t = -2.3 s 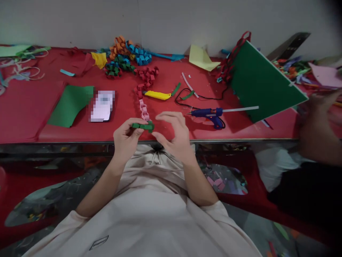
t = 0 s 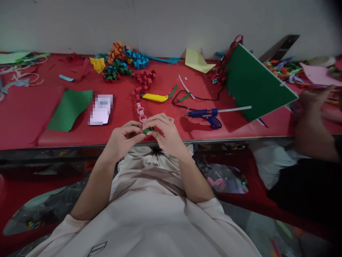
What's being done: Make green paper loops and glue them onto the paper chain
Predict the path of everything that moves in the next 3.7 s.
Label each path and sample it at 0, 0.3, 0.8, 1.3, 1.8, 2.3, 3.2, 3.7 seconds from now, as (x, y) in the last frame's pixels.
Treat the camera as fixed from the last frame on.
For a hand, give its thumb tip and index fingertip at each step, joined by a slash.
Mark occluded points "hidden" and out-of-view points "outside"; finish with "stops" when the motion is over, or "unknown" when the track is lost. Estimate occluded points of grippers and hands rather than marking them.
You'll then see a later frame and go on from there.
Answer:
green paper loops: (148, 131) (146, 122) (147, 124) (152, 129) (157, 131) (153, 130) (158, 123) (156, 121)
left hand: (147, 135)/(145, 134) (147, 128)/(144, 128) (151, 132)/(143, 120) (155, 135)/(155, 123) (153, 134)/(157, 126) (153, 135)/(154, 125) (158, 128)/(158, 121) (156, 126)/(156, 119)
right hand: (146, 130)/(144, 128) (148, 129)/(149, 126) (151, 127)/(152, 128) (154, 131)/(157, 131) (155, 133)/(159, 135) (154, 133)/(158, 136) (162, 120)/(165, 128) (156, 120)/(163, 127)

